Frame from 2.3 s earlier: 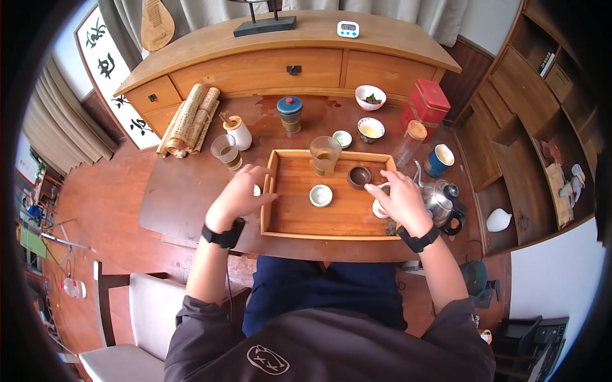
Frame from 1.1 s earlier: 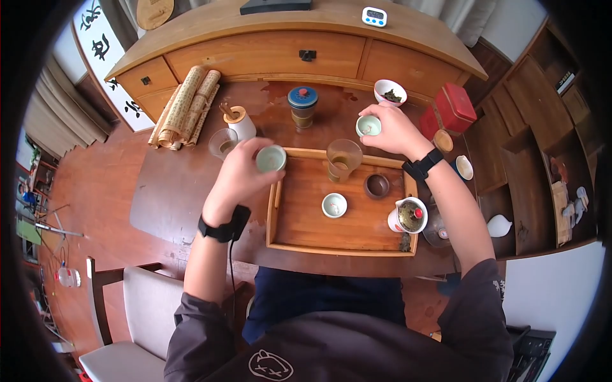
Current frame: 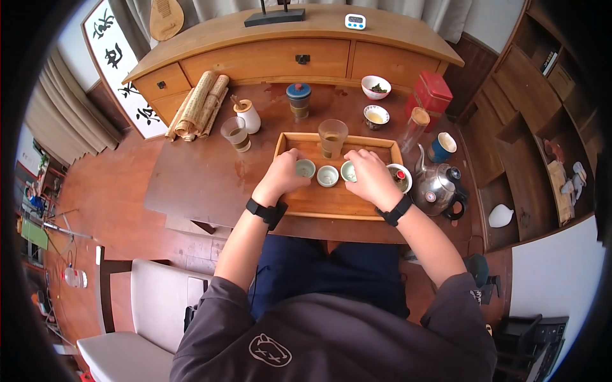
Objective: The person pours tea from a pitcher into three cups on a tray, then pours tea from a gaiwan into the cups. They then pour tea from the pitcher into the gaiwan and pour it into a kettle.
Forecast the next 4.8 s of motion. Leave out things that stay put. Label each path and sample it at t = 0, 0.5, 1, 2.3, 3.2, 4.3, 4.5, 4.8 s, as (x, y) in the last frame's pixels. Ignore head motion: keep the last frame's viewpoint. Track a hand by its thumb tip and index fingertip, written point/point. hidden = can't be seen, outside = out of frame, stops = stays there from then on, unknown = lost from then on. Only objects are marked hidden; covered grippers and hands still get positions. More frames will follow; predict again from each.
glass gaiwan lid with red knob: (399, 179) (399, 179) (399, 179) (409, 169) (397, 177) stops
left hand: (307, 182)/(301, 162) (308, 188)/(303, 164) (304, 168)/(298, 159) stops
right hand: (350, 181)/(348, 160) (347, 188)/(347, 168) (380, 165)/(387, 152) (409, 167)/(414, 160) (395, 179)/(402, 166) (404, 174)/(408, 170) (405, 173)/(409, 166) (404, 175)/(408, 165)

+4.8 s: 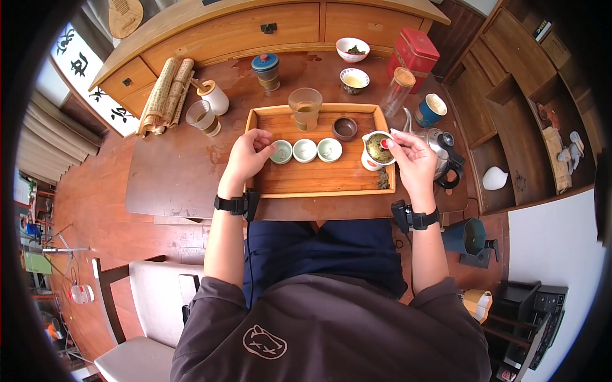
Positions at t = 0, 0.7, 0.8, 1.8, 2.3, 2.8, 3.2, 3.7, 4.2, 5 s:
white spouted gaiwan: (378, 153) (378, 153) (378, 153) (378, 153) (378, 153) (378, 153) (379, 152) (370, 145) (322, 136) (294, 140)
glass gaiwan lid with red knob: (381, 147) (380, 146) (380, 146) (394, 137) (385, 144) (382, 148) (381, 148) (372, 139) (324, 133) (294, 139)
left hand: (274, 147)/(268, 138) (274, 147)/(268, 138) (274, 147)/(268, 138) (274, 147)/(268, 138) (274, 147)/(268, 138) (273, 148)/(269, 139) (274, 147)/(268, 138) (274, 148)/(269, 139) (283, 163)/(274, 141) (279, 161)/(274, 142)
right hand: (389, 143)/(393, 132) (384, 148)/(390, 134) (386, 148)/(391, 134) (395, 139)/(404, 124) (390, 145)/(397, 133) (383, 149)/(388, 139) (367, 162)/(386, 131) (358, 154)/(373, 126) (317, 149)/(320, 121) (301, 152)/(282, 132)

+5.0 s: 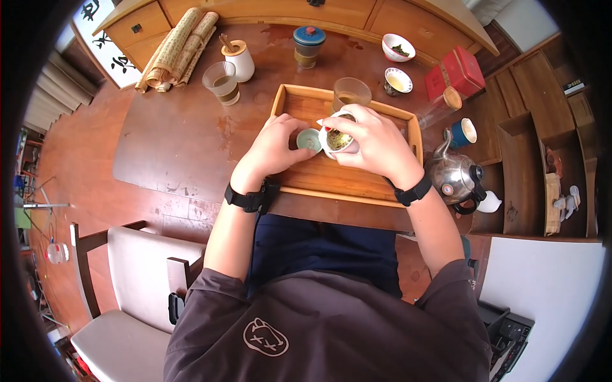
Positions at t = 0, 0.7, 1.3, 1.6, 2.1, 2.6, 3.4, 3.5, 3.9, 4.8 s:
white spouted gaiwan: (338, 138) (345, 134) (360, 136) (361, 135) (378, 145) (406, 151) (410, 154) stops
glass gaiwan lid with red knob: (338, 136) (345, 132) (360, 136) (362, 134) (378, 144) (410, 148) (414, 155) stops
left hand: (309, 153)/(307, 129) (309, 155)/(307, 129) (310, 151)/(308, 129) (310, 151)/(307, 130) (310, 150)/(309, 129) (310, 149)/(308, 129) (314, 143)/(304, 129) (314, 140)/(302, 127) (314, 137)/(302, 127) (313, 159)/(310, 125)
right hand: (341, 152)/(327, 125) (344, 151)/(334, 122) (361, 153)/(350, 124) (361, 152)/(351, 122) (378, 162)/(369, 133) (394, 159)/(417, 126) (396, 163)/(427, 136) (395, 162)/(427, 135) (396, 164)/(426, 137) (333, 159)/(338, 126)

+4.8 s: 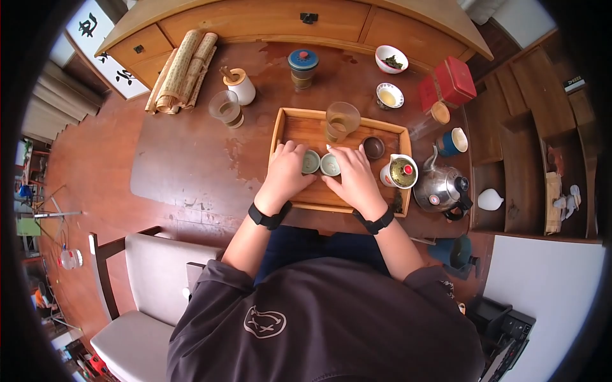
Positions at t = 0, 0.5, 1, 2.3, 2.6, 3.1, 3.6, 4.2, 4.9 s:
small pale green teacup: (309, 161) (309, 160) (256, 162) (247, 167) stops
small pale green teacup: (355, 168) (355, 168) (355, 168) (355, 168) (355, 168) (357, 168) (354, 166) (348, 109) (326, 174)
small pale green teacup: (331, 164) (331, 163) (371, 128) (352, 97) stops
left hand: (311, 177)/(307, 147) (308, 174)/(305, 148) (261, 173)/(252, 151) (263, 170)/(255, 148) (328, 176)/(324, 153) (359, 184)/(354, 153) (355, 179)/(354, 153) (339, 119)/(353, 95) (326, 188)/(327, 163)
right hand: (327, 177)/(331, 149) (326, 176)/(328, 149) (362, 137)/(371, 107) (380, 107)/(381, 94) (388, 162)/(401, 146) (384, 167)/(397, 152) (384, 168)/(397, 153) (385, 168)/(398, 153) (388, 158)/(401, 139)

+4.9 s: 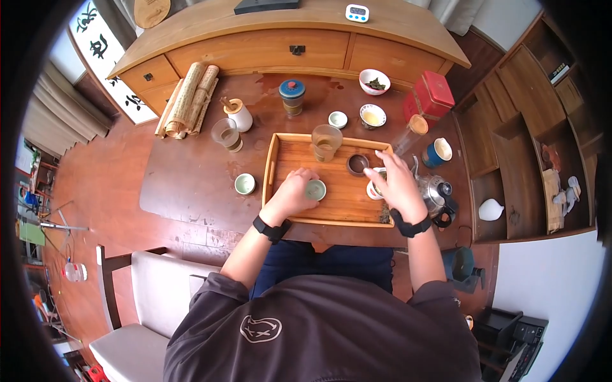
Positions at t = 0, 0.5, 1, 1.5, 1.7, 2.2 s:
small pale green teacup: (245, 184) (245, 181) (245, 185) (259, 149) (285, 135) (315, 125)
small pale green teacup: (338, 120) (337, 120) (336, 123) (353, 119) (352, 127) (340, 130)
left hand: (316, 203)/(316, 179) (252, 182)/(249, 161) (248, 194)/(243, 171) (265, 159)/(259, 139) (288, 146)/(284, 124) (316, 138)/(317, 113)
right hand: (368, 170)/(380, 152) (340, 121)/(332, 107) (338, 130)/(332, 114) (352, 131)/(354, 111) (350, 139)/(352, 119) (341, 143)/(339, 115)

